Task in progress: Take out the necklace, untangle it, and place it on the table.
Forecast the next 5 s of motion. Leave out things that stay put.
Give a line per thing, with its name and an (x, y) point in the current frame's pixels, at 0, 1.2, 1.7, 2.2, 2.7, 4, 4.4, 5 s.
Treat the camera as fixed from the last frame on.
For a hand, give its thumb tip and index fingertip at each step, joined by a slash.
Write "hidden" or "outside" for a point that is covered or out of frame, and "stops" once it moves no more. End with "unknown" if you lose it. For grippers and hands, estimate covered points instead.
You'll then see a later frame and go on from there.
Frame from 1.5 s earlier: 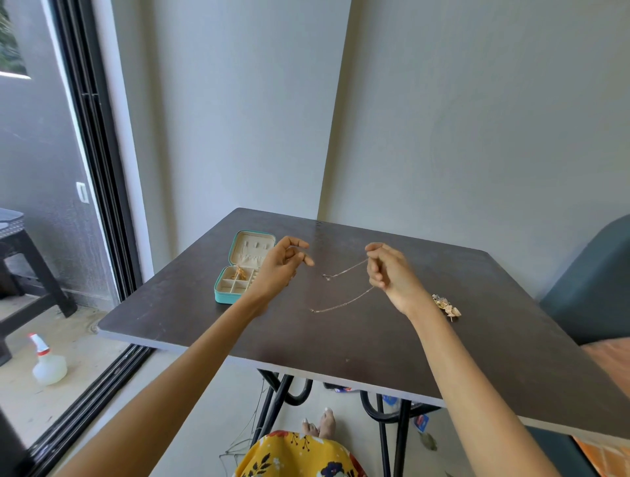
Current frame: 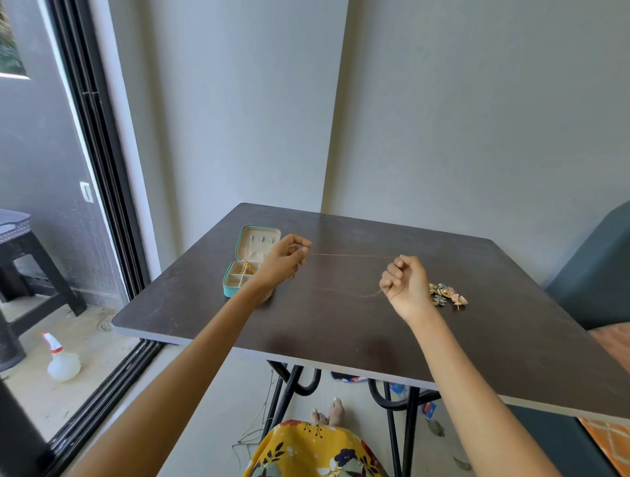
thin gold necklace with ring pendant: (346, 273) (354, 233) (349, 227) (337, 221) (334, 293) (319, 278) stops
left hand: (302, 247)/(309, 247) (370, 192)/(375, 188) (352, 189)/(360, 184) (347, 188)/(352, 186) (334, 233)/(339, 232) (311, 251)/(319, 255) (311, 247)/(321, 251) (311, 250)/(321, 250)
right hand: (398, 259)/(402, 269) (371, 216)/(363, 214) (377, 204)/(370, 205) (355, 196)/(351, 200) (340, 229)/(335, 237) (323, 253)/(324, 256) (334, 248)/(333, 252) (333, 260)/(335, 263)

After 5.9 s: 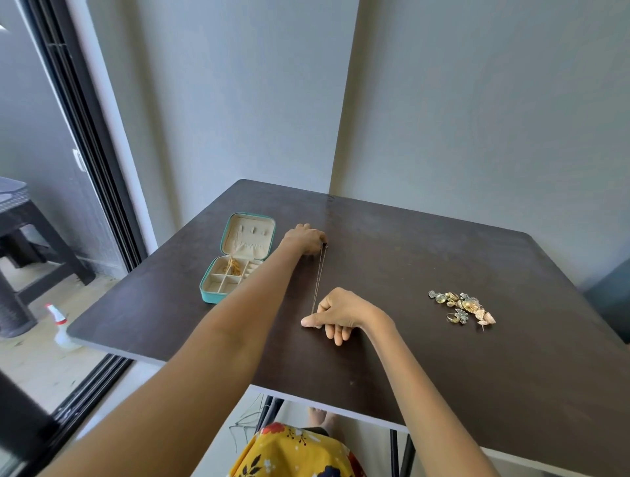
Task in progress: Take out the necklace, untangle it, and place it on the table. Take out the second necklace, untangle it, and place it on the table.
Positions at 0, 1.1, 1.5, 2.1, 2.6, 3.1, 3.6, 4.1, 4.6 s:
thin gold necklace with ring pendant: (319, 282) (308, 291) stops
thick gold chain necklace: (234, 267) (234, 267) (237, 267) (240, 233) (284, 248) (287, 227) (334, 229) (346, 263) (364, 256)
left hand: (311, 246)/(324, 240) (233, 255)/(232, 253) (234, 253)/(236, 255) (247, 206)/(247, 209) (266, 208)/(269, 212) (252, 196)/(242, 217) (296, 241)/(294, 230) (342, 229)/(337, 226) (358, 237)/(360, 221)
right hand: (302, 322)/(320, 328) (260, 265)/(269, 274) (252, 275)/(267, 271) (247, 217)/(250, 214) (298, 199)/(295, 213) (327, 208)/(329, 223) (389, 190)/(386, 205) (355, 234)/(359, 239) (368, 218)/(361, 235)

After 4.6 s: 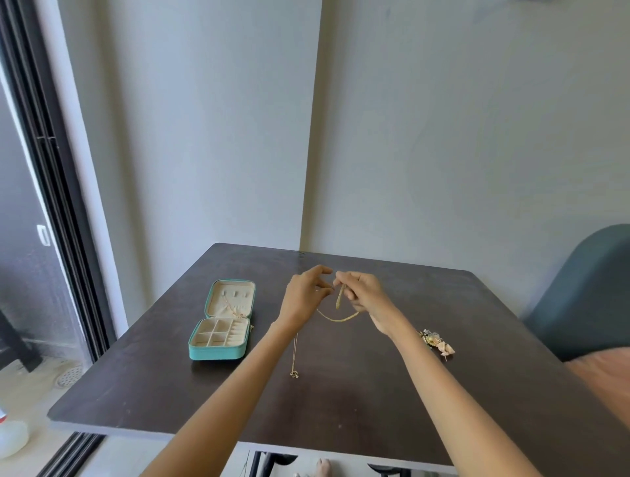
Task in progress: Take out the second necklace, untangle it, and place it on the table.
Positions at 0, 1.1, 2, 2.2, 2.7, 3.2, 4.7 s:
thick gold chain necklace: (338, 305) (351, 325) (347, 363) (337, 355) (335, 354) (333, 351) (318, 339)
left hand: (331, 288)/(331, 274) (335, 293)/(343, 278) (340, 309)/(341, 312) (331, 307)/(333, 310) (322, 306)/(320, 308) (321, 306)/(319, 305) (309, 297)/(314, 299)
right hand: (338, 272)/(334, 287) (348, 274)/(342, 270) (343, 304)/(345, 303) (338, 310)/(341, 305) (329, 313)/(333, 305) (327, 308)/(333, 303) (316, 372)/(335, 372)

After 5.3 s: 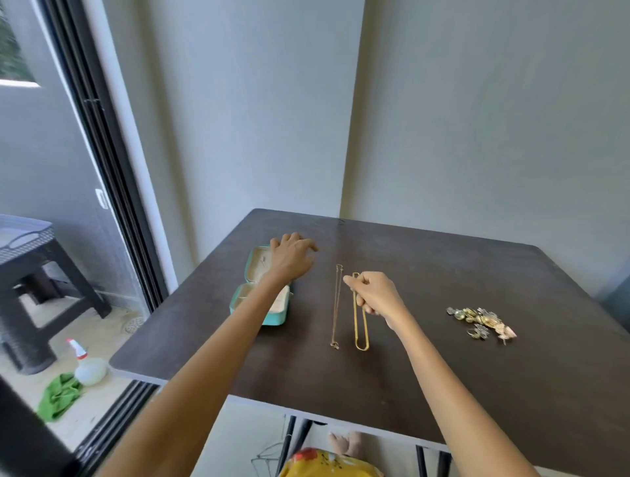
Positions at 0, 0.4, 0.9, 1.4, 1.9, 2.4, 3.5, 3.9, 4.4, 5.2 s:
rose-gold necklace with charms: (273, 276) (273, 276) (270, 271) (268, 266) (278, 259) (330, 269) (415, 273) (412, 280) (406, 259) (404, 271)
teal jewelry box: (263, 288) (263, 288) (267, 288) (273, 290) stops
left hand: (302, 254)/(308, 245) (248, 266)/(235, 255) (253, 265)/(247, 256) (259, 267)/(254, 257) (262, 268)/(255, 256) (326, 237)/(329, 242) (412, 269)/(412, 266) (398, 263)/(403, 254) (368, 252)/(382, 252) (352, 264)/(362, 267)
right hand: (342, 277)/(349, 292) (284, 268)/(282, 270) (270, 262)/(273, 274) (267, 239)/(269, 246) (286, 227)/(283, 233) (335, 225)/(332, 233) (448, 230)/(446, 236) (439, 244)/(443, 247) (441, 250)/(440, 252) (467, 267)/(477, 291)

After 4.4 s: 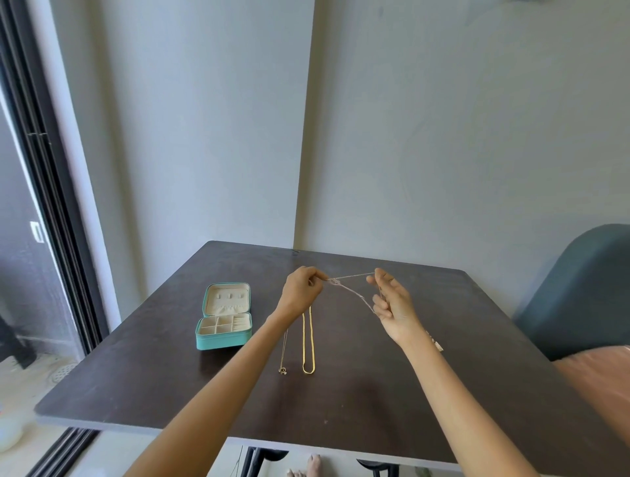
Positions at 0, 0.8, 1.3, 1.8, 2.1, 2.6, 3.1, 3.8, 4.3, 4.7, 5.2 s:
rose-gold necklace with charms: (346, 285) (345, 296) (345, 327) (343, 324) (342, 323) (339, 317) (352, 330) (343, 330) stops
left hand: (314, 280)/(326, 280) (300, 292)/(308, 295) (316, 290)/(314, 297) (323, 293)/(325, 299) (324, 293)/(327, 299) (324, 295)/(327, 300) (337, 307)/(344, 308) (347, 310)/(347, 308) (346, 309)/(345, 310) (344, 306)/(343, 306) (339, 305)/(339, 305)
right hand: (375, 276)/(374, 278) (398, 291)/(405, 311) (359, 307)/(363, 322) (339, 318)/(340, 314) (339, 316)/(340, 312) (340, 316)/(340, 317) (351, 307)/(349, 310) (349, 309)/(345, 312) stops

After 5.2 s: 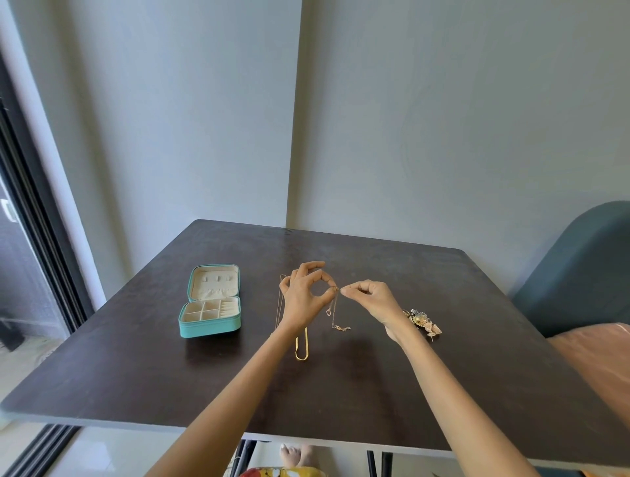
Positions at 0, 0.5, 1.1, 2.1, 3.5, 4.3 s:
rose-gold necklace with charms: (334, 313) (339, 312) (352, 307) (337, 312) (337, 318) (337, 323)
left hand: (334, 288)/(334, 288) (339, 290)/(339, 290) (331, 300)/(331, 301) (341, 291)/(343, 297) (345, 290)/(343, 298) (342, 306)/(340, 310)
right hand: (341, 290)/(341, 292) (343, 291)/(341, 293) (367, 289)/(361, 294) (345, 292)/(342, 298) (344, 290)/(343, 292) (347, 305)/(348, 318)

